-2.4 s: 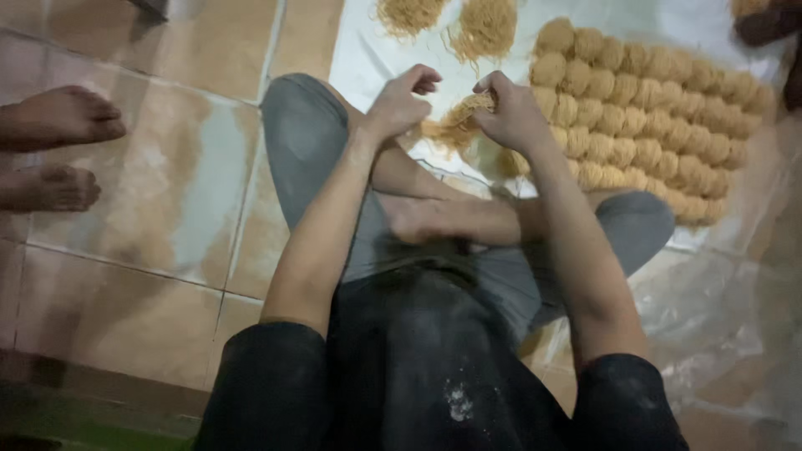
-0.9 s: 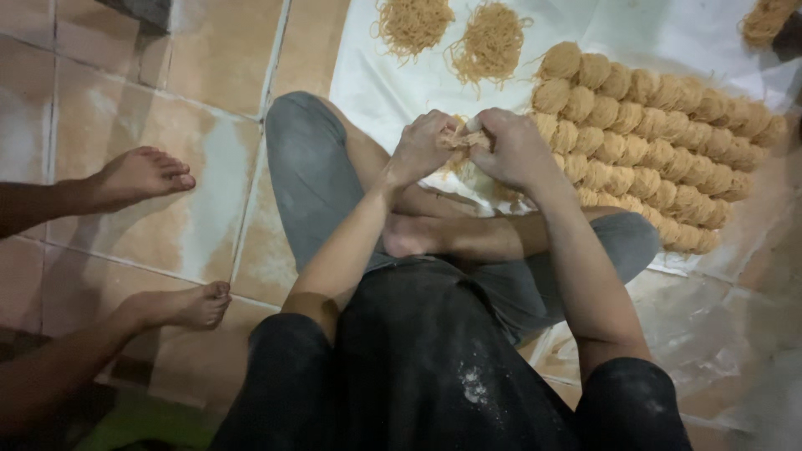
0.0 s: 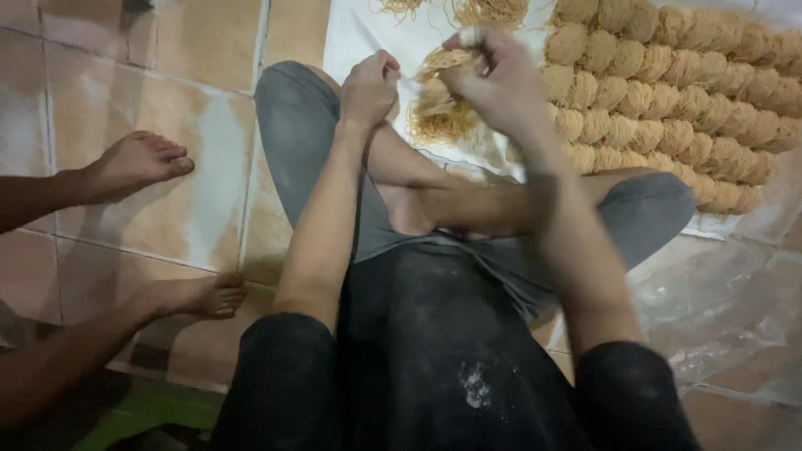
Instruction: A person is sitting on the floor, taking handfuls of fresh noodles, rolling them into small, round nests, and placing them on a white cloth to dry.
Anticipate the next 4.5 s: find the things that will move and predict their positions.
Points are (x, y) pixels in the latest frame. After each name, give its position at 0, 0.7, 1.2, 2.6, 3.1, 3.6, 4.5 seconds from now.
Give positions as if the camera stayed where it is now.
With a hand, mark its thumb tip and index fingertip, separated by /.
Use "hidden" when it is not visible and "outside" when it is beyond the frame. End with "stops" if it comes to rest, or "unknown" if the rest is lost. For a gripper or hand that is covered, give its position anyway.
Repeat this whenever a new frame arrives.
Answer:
bunch of yellow noodles: (441, 85) (433, 103) (464, 68) (474, 77) (480, 75) (432, 71) (423, 73)
left hand: (397, 71)/(399, 75) (402, 79)/(415, 78) (474, 105)/(480, 55) (464, 113)/(462, 91) (504, 126)/outside (454, 71)/(435, 98) (455, 50)/(440, 90)
right hand: (446, 81)/(450, 60) (438, 123)/(447, 103) (480, 90)/(464, 63) (489, 84)/(490, 51) (482, 96)/(486, 58) (468, 66)/(466, 62) (465, 131)/(457, 91)

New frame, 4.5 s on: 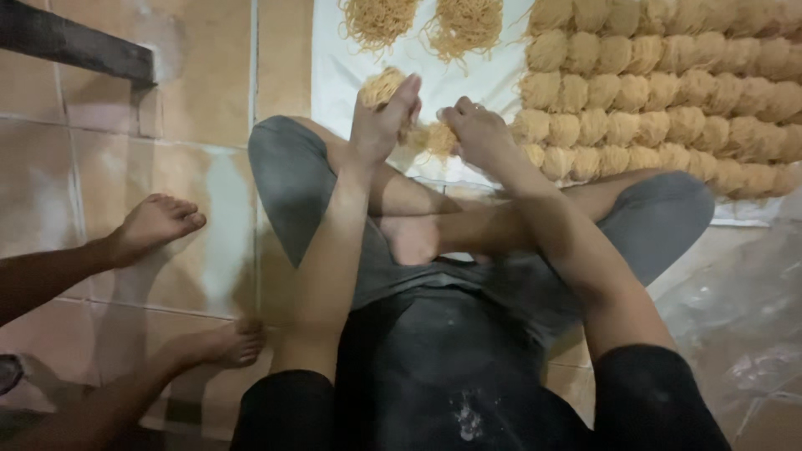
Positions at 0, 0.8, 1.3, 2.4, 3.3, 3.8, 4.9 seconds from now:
bunch of yellow noodles: (399, 108) (379, 99) (393, 93) (441, 106) (425, 112) (451, 119) (435, 126)
left hand: (419, 83)/(411, 123) (393, 72)/(400, 112) (399, 59)/(420, 65) (443, 58)/(443, 105) (446, 127)/(438, 101) (454, 84)/(467, 105) (431, 87)/(455, 110)
right hand: (454, 156)/(440, 118) (453, 151)/(450, 148) (471, 130)/(465, 135) (452, 119)/(449, 98) (452, 157)/(458, 144) (446, 139)/(455, 114) (443, 170)/(442, 168)

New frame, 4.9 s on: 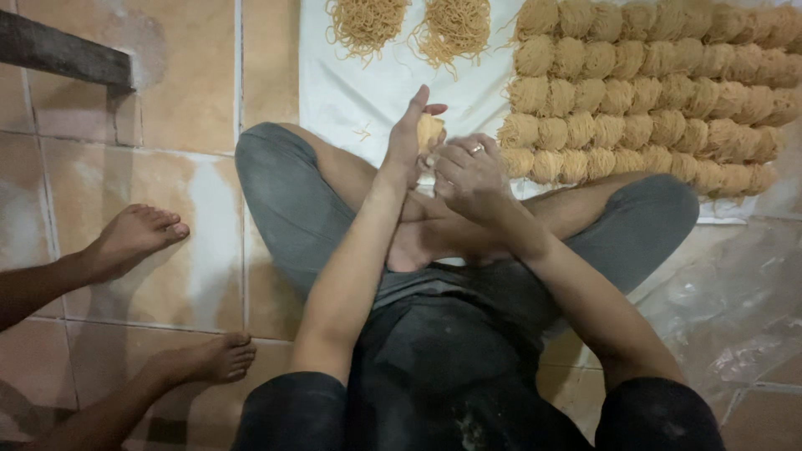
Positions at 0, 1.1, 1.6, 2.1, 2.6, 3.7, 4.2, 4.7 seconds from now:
bunch of yellow noodles: (430, 133) (428, 139) (445, 169) (433, 163) (470, 156) (486, 155) stops
bunch of yellow noodles: (455, 28) (455, 28) (455, 28) (455, 28) (455, 28) (455, 28) (439, 37) (424, 46)
left hand: (425, 94)/(448, 116) (420, 109)/(447, 129) (468, 120)/(490, 151) (446, 137)/(463, 146) (483, 173)/(482, 144) (495, 159)/(486, 158) (416, 209)/(401, 223) (173, 279)/(172, 282)
right hand: (440, 176)/(438, 175) (426, 166)/(440, 163) (428, 194)/(444, 155) (451, 208)/(452, 181) (558, 119)/(577, 135) (516, 130)/(523, 120) unknown

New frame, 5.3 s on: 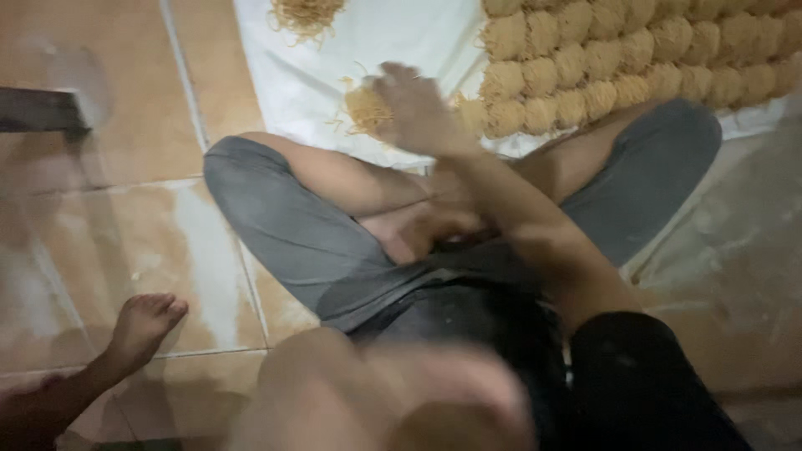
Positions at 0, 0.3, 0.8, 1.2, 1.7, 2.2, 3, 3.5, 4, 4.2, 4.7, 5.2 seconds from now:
bunch of yellow noodles: (370, 108) (383, 113) (378, 100) (374, 99) (356, 97) (364, 84) (369, 83) (354, 77) (349, 117) (354, 117) (353, 108) (358, 88)
left hand: (181, 318)/(181, 316) (317, 105)/(323, 86) (379, 115)/(353, 111) (359, 110)/(346, 98) (353, 104)/(351, 79) (364, 109)/(354, 86) (376, 125)/(349, 66) (344, 109)/(334, 110) (306, 119)/(303, 115) (305, 121)/(302, 114) (325, 118)/(317, 79) (390, 123)/(390, 114)
right hand: (374, 134)/(371, 92) (431, 94)/(423, 99) (392, 127)/(398, 93) (397, 109)/(383, 68) (382, 124)/(375, 60) (380, 93)/(359, 83) (376, 89)/(347, 82) (349, 81)/(316, 65) (363, 145)/(369, 120) (382, 147)/(385, 111) (376, 127)/(373, 108) (370, 101)/(344, 79)

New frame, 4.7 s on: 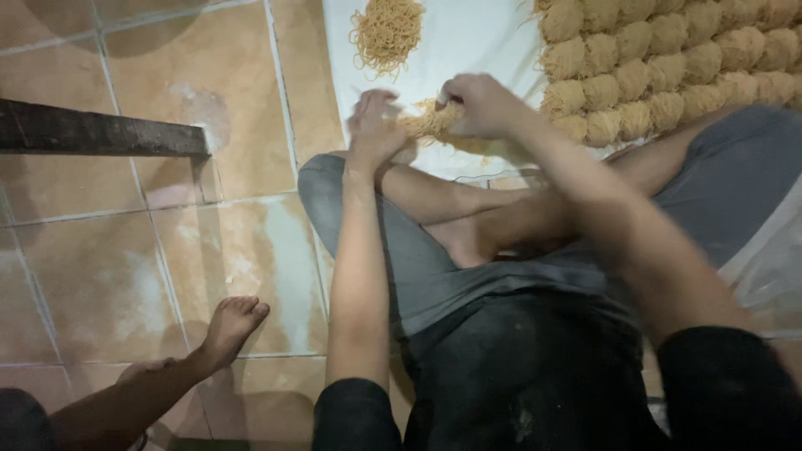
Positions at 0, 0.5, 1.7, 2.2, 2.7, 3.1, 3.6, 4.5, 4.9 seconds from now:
bunch of yellow noodles: (429, 120) (437, 98) (414, 103) (387, 118) (363, 105) (402, 89) (417, 86) (396, 76) (389, 75)
left hand: (404, 130)/(398, 97) (463, 129)/(462, 122) (427, 86)/(424, 71) (391, 96)/(394, 108) (370, 80)/(374, 84) (392, 61)/(396, 50) (445, 89)/(440, 53) (431, 75)/(418, 61) (426, 74)/(408, 85)
right hand: (449, 135)/(446, 119) (451, 103)/(429, 87) (434, 63)/(415, 46) (435, 148)/(418, 122) (469, 117)/(453, 112) (449, 109)/(426, 101) (439, 96)/(427, 64) (458, 105)/(447, 104) (490, 157)/(474, 140)

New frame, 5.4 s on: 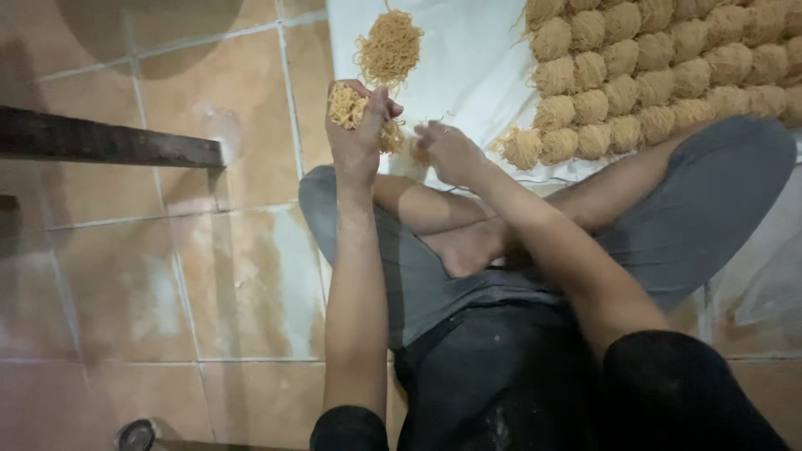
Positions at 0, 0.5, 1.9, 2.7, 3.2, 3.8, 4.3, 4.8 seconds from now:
bunch of yellow noodles: (358, 114) (361, 102) (421, 108) (401, 115) (455, 133) (445, 116) (411, 105) (392, 97)
left hand: (383, 93)/(371, 105) (375, 80)/(366, 78) (389, 71)/(435, 84) (413, 99)/(419, 113) (454, 161)/(455, 121) (466, 150)/(443, 112) (431, 82)/(425, 92) (413, 104)/(397, 88)
right hand: (431, 163)/(412, 142) (446, 173)/(441, 174) (437, 121)/(433, 108) (409, 159)/(407, 143) (453, 104)/(447, 78) (453, 116)/(459, 113) (447, 127)/(423, 110) (448, 117)/(448, 90)

